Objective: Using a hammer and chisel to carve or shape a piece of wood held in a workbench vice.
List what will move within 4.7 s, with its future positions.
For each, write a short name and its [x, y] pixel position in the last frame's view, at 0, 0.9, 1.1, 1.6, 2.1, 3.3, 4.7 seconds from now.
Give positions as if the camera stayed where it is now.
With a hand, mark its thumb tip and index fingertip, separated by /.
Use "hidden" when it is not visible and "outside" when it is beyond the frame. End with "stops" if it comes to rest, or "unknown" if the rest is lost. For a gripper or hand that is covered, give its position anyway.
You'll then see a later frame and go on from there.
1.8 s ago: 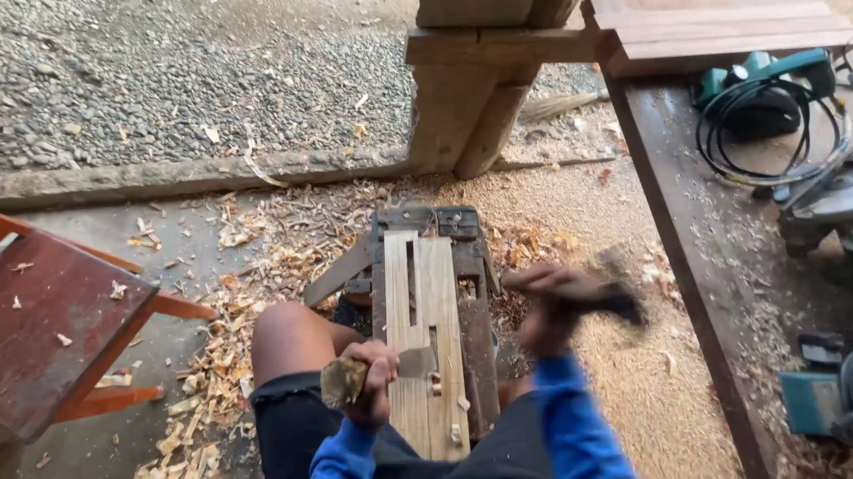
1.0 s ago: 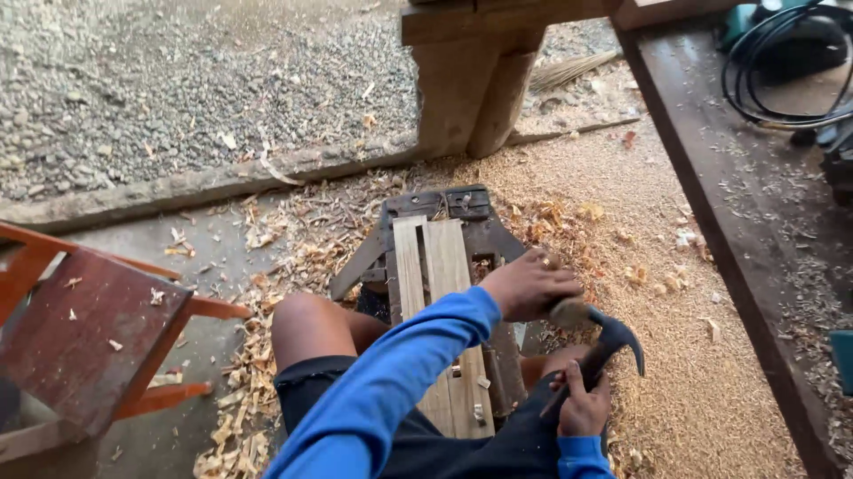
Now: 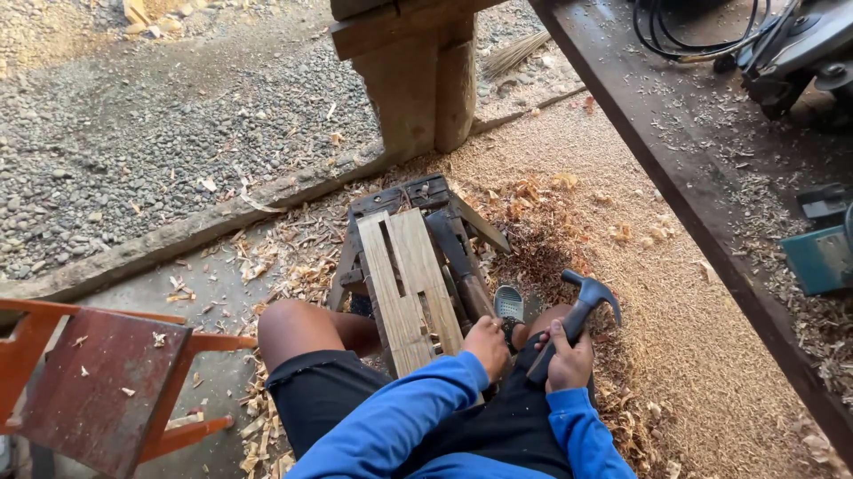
claw hammer with dark handle: [573, 323] [566, 328] [532, 321] [473, 272] [403, 217] [425, 196] [471, 110]
narrow chisel with wooden handle: [490, 357] [361, 266] [372, 266] [400, 268] [395, 260] [416, 337] [404, 252]
left hand: [498, 360]/[495, 353] [335, 245]/[342, 231] [355, 241]/[363, 234] [421, 251]/[407, 243] [410, 226]/[405, 227] [425, 329]/[425, 315] [424, 232]/[422, 240]
right hand: [559, 323]/[559, 322] [552, 329]/[553, 330] [523, 330]/[523, 327] [464, 295]/[470, 280] [423, 218]/[427, 210] [412, 207]/[431, 216] [461, 163]/[467, 167]

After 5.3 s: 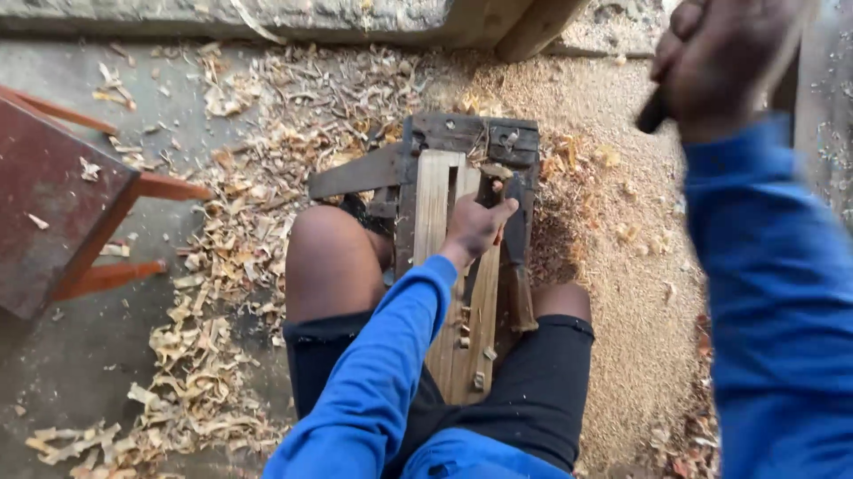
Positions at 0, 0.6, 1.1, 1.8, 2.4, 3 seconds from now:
claw hammer with dark handle: [673, 82] [520, 206] [582, 341] [566, 352] [558, 361] outside
narrow chisel with wooden handle: [481, 224] [477, 235] [518, 302] [477, 361] [480, 367] [484, 381]
left hand: [516, 204]/[505, 222] [507, 210]/[500, 233] [543, 334]/[532, 303] [515, 357]/[494, 343] [525, 373]/[502, 364] [523, 383]/[503, 381]
right hand: [590, 149]/[589, 146] [514, 221]/[534, 222] [571, 334]/[561, 349] [561, 342]/[547, 354] [552, 352]/[541, 365] outside

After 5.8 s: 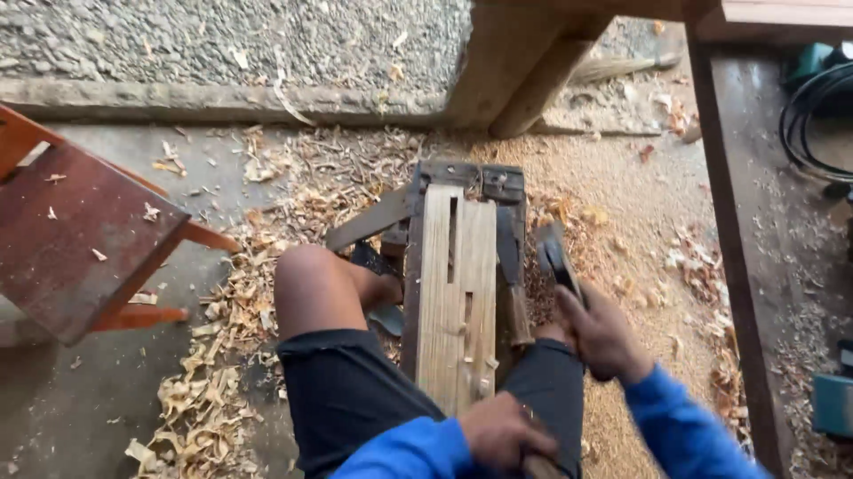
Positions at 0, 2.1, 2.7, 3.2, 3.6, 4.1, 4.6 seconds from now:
claw hammer with dark handle: [566, 279] hidden [572, 397] [554, 383] [551, 371] [558, 396] [559, 404]
narrow chisel with wooden handle: [520, 450] [483, 338] [467, 286] [478, 291] [479, 315] [474, 345] [462, 355]
left hand: [519, 442]/[538, 431] [478, 345]/[478, 336] [496, 273]/[486, 278] [513, 284]/[504, 281] [516, 307]/[503, 317] [514, 343]/[496, 356] [498, 354]/[482, 348]

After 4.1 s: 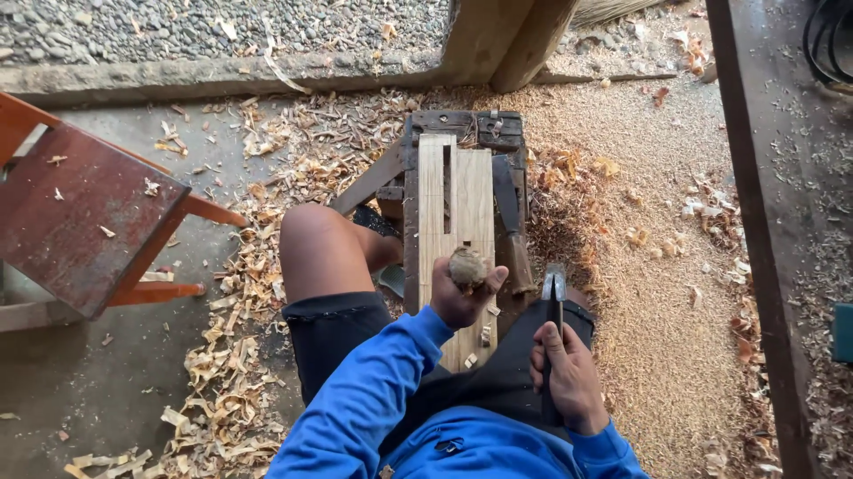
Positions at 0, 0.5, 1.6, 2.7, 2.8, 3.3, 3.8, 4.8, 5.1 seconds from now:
claw hammer with dark handle: [553, 326] [553, 330] [546, 326] [825, 172] [531, 238] [581, 72] [561, 122] [598, 247] [587, 327]
narrow chisel with wooden handle: [465, 278] [455, 291] [474, 303] [493, 246] [485, 252] [477, 221] [481, 219] [488, 269] [477, 240]
left hand: [505, 273]/[488, 288] [491, 287]/[475, 283] [503, 278]/[496, 282] [524, 238]/[516, 235] [522, 237]/[511, 236] [507, 200]/[499, 205] [506, 202]/[498, 209] [516, 267]/[511, 260] [513, 228]/[503, 236]
right hand: [551, 327]/[537, 340] [550, 332]/[536, 344] [546, 350]/[567, 338] [650, 243]/[624, 225] [551, 253]/[563, 247] [570, 117]/[578, 96] [528, 164]/[547, 177] [592, 249]/[582, 273] [587, 321]/[570, 343]

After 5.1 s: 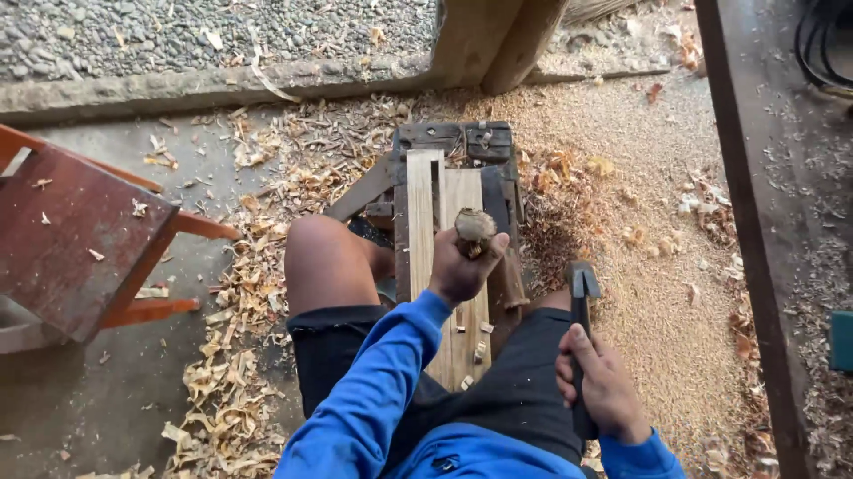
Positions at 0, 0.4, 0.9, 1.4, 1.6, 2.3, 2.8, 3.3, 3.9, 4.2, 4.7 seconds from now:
claw hammer with dark handle: [581, 333] [605, 316] [510, 250] [492, 197] [582, 35] [582, 247] [588, 347] [712, 249] [796, 70] [506, 191] [493, 212]
narrow chisel with wooden handle: [471, 249] [477, 261] [469, 267] [461, 233] [465, 228] [479, 293] [455, 275] [469, 261] [469, 246] [470, 231] [464, 244]
left hand: [507, 237]/[497, 244] [509, 254]/[502, 251] [499, 247]/[487, 250] [485, 212]/[481, 223] [487, 205]/[482, 218] [515, 300]/[504, 299] [493, 267]/[477, 275] [504, 255]/[495, 258] [502, 231]/[494, 240] [500, 217]/[493, 228] [493, 222]/[487, 234]
right hand: [582, 327]/[565, 348] [611, 323]/[588, 320] [515, 270]/[540, 265] [495, 218]/[517, 222] [565, 66]/[566, 82] [573, 260]/[565, 280] [584, 351]/[566, 365] [706, 302]/[675, 285] [769, 90]/[708, 101] [505, 215]/[526, 218] [500, 226]/[520, 223]

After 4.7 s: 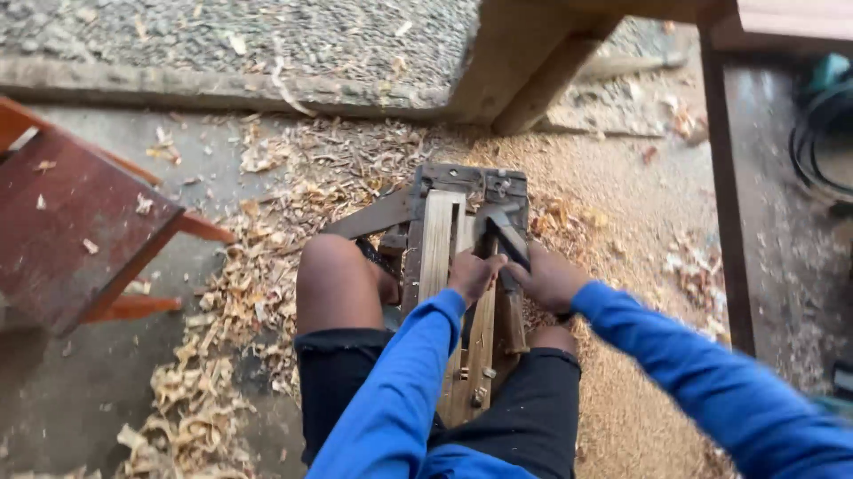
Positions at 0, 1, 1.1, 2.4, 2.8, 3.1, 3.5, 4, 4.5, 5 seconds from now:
claw hammer with dark handle: [512, 243] [599, 412] [602, 408] [634, 167] [530, 248] [663, 112] [595, 356] [614, 421] [715, 389] [549, 255]
narrow chisel with wooden handle: [477, 270] [486, 303] [492, 304] [479, 266] [473, 286] [480, 268] [507, 470] [480, 279] [487, 281] [477, 273]
left hand: [508, 252]/[501, 263] [523, 297]/[511, 298] [525, 299]/[517, 293] [508, 256]/[499, 268] [500, 263]/[494, 276] [504, 258]/[495, 272] [504, 460]/[531, 445] [516, 271]/[501, 282] [523, 274]/[517, 270] [513, 263]/[503, 265]
right hand: [519, 259]/[535, 256] [595, 430]/[575, 426] [605, 425]/[582, 419] [642, 201]/[634, 209] [533, 250]/[556, 262] [605, 168]/[605, 162] [588, 371]/[581, 390] [607, 450]/[587, 442] [680, 426]/[668, 378] [550, 287]/[563, 285]

